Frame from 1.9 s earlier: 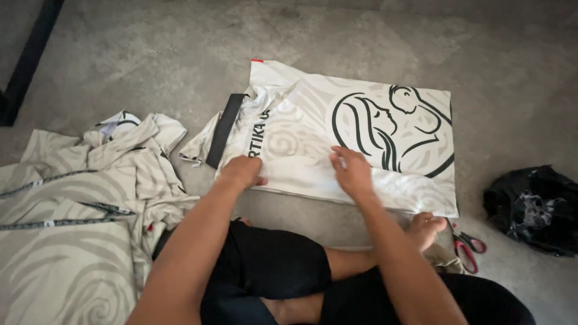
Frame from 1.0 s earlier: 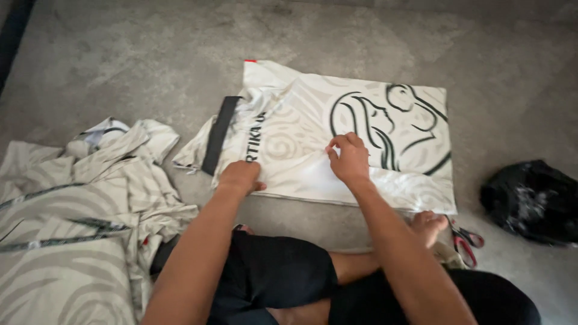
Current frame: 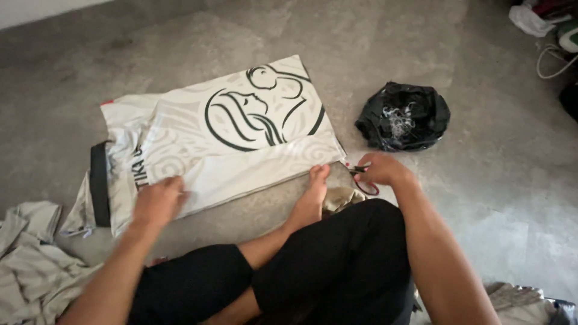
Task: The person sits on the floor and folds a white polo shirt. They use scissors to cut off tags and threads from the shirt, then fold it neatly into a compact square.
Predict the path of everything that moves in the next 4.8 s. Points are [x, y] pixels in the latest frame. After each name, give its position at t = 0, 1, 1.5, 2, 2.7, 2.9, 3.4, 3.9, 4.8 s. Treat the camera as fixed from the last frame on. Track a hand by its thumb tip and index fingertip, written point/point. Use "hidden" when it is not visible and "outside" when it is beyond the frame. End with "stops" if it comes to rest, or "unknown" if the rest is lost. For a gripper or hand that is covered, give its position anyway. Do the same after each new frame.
red and black scissors: [358, 172] [358, 166] [369, 163] [371, 155] [361, 153] [358, 154] [359, 152] [357, 152] [352, 157]
left hand: [184, 195]/[179, 190] [335, 143]/[335, 129] [332, 141]/[332, 135] [326, 132]/[324, 132] [320, 128]/[318, 129] [319, 129]/[316, 129] [321, 127]/[316, 128] [324, 127]/[320, 127] [317, 131]/[316, 131]
right hand: [356, 177]/[358, 166] [364, 177]/[371, 163] [372, 179]/[378, 171] [370, 168]/[372, 161] [355, 156]/[349, 169] [353, 156]/[349, 173] [353, 154]/[350, 172] [353, 154]/[350, 173] [345, 160]/[344, 173]

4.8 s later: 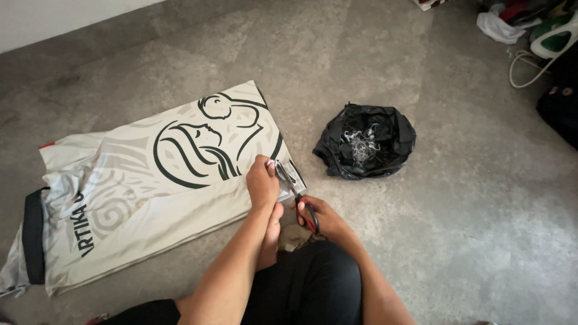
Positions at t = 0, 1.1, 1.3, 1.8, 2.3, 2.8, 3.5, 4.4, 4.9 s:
red and black scissors: [298, 197] [298, 197] [298, 198] [298, 198] [298, 197] [299, 198] [316, 197] [339, 192] [315, 206]
left hand: [270, 163]/[270, 164] [273, 166]/[273, 166] [273, 165]/[274, 165] [274, 165]/[274, 165] [271, 165]/[272, 165] [273, 165]/[274, 166] [275, 163]/[274, 167] [362, 128]/[373, 117] [201, 199]/[205, 184]
right hand: [294, 198]/[295, 212] [294, 203]/[294, 206] [294, 205]/[293, 206] [294, 206]/[292, 205] [295, 207]/[294, 204] [296, 204]/[297, 209] [312, 202]/[305, 201] [333, 198]/[329, 187] [312, 203]/[318, 189]

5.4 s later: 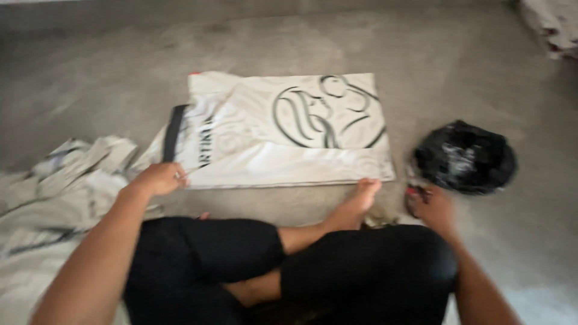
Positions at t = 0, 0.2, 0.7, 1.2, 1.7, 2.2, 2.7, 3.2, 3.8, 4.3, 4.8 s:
white printed polo shirt with dark collar: [275, 135] [273, 134] [269, 135] [273, 132] [274, 132] [273, 140] [273, 151] [272, 151] [284, 147] [280, 135] [281, 138]
left hand: [188, 182]/[182, 179] [169, 182]/[146, 174] [181, 181]/[162, 185] [178, 180]/[169, 184] [176, 184]/[169, 189] [172, 193]/[162, 197] [172, 203]/[161, 204] [184, 143]/[174, 142] [202, 94]/[193, 104] [192, 72]/[192, 70] [198, 69]/[193, 79]
right hand: [414, 194]/[424, 189] [407, 194]/[420, 189] [370, 166]/[390, 157] [380, 169]/[391, 168] [381, 169]/[394, 165] [386, 176]/[397, 174] [391, 186]/[399, 187] [378, 154]/[384, 145] [361, 89]/[361, 77] [357, 81]/[360, 77] [352, 86]/[358, 86]

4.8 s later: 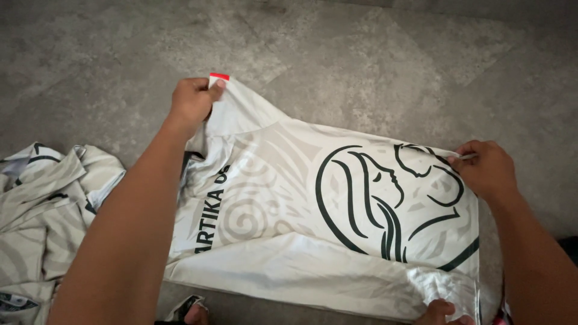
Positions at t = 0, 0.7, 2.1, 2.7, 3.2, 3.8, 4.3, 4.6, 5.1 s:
white printed polo shirt with dark collar: [321, 212] [312, 218] [304, 235] [310, 250] [310, 250] [312, 255] [315, 253] [318, 250] [314, 262]
left hand: [224, 83]/[212, 100] [206, 81]/[219, 92] [188, 116]/[194, 104] [212, 181]/[215, 158] [223, 185]/[209, 171] [230, 239]/[221, 216] [215, 232]/[226, 235] [196, 172]/[187, 173] [184, 199]/[186, 190]
right hand: [450, 159]/[457, 158] [450, 160]/[452, 159] [462, 196]/[470, 193] [460, 247]/[463, 239] [444, 250]/[442, 242] [442, 251]/[444, 243] [446, 247]/[445, 238] [453, 248]/[453, 237] [476, 256]/[473, 252]

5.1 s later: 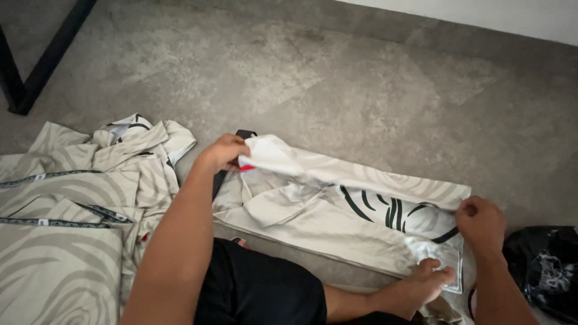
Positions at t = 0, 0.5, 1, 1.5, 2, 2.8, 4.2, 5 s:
left hand: [250, 153]/[250, 150] [263, 133]/[252, 141] [259, 156]/[250, 142] [256, 132]/[255, 136] [248, 134]/[245, 126] [246, 120]/[250, 120] [248, 121]/[247, 122] [272, 133]/[270, 127]
right hand: [464, 209]/[462, 209] [461, 204]/[472, 201] [472, 219]/[474, 208] [470, 199]/[470, 203] [475, 203]/[473, 191] [461, 199]/[464, 187] [471, 198]/[472, 187] [452, 193]/[464, 179]

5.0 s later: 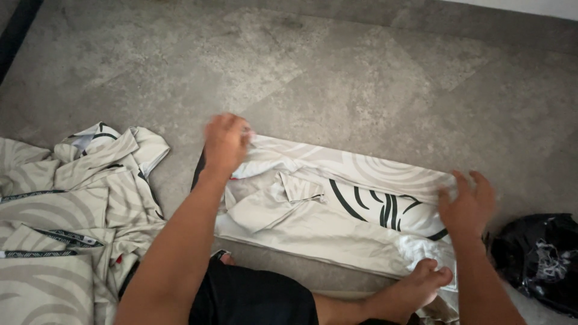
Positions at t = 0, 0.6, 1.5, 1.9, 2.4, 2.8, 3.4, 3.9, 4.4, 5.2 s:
red and black scissors: [487, 269] [487, 269] [487, 269] [487, 269] [487, 269] [487, 269] [487, 269] [487, 269] [483, 281] [490, 262]
left hand: [250, 135]/[247, 130] [269, 174]/[265, 170] [230, 131]/[232, 120] [227, 133]/[226, 128] [272, 160]/[260, 152] [271, 167]/[257, 152] [294, 185]/[290, 153] [294, 192]/[287, 162] [342, 218]/[351, 188] [462, 210]/[469, 201]
right hand: [444, 187]/[455, 172] [413, 200]/[413, 195] [411, 196]/[426, 175] [409, 196]/[427, 175] [407, 196]/[427, 175] [421, 190]/[446, 173] [490, 202]/[490, 192] [499, 271]/[493, 259] [479, 301]/[498, 286] [490, 281]/[493, 266]

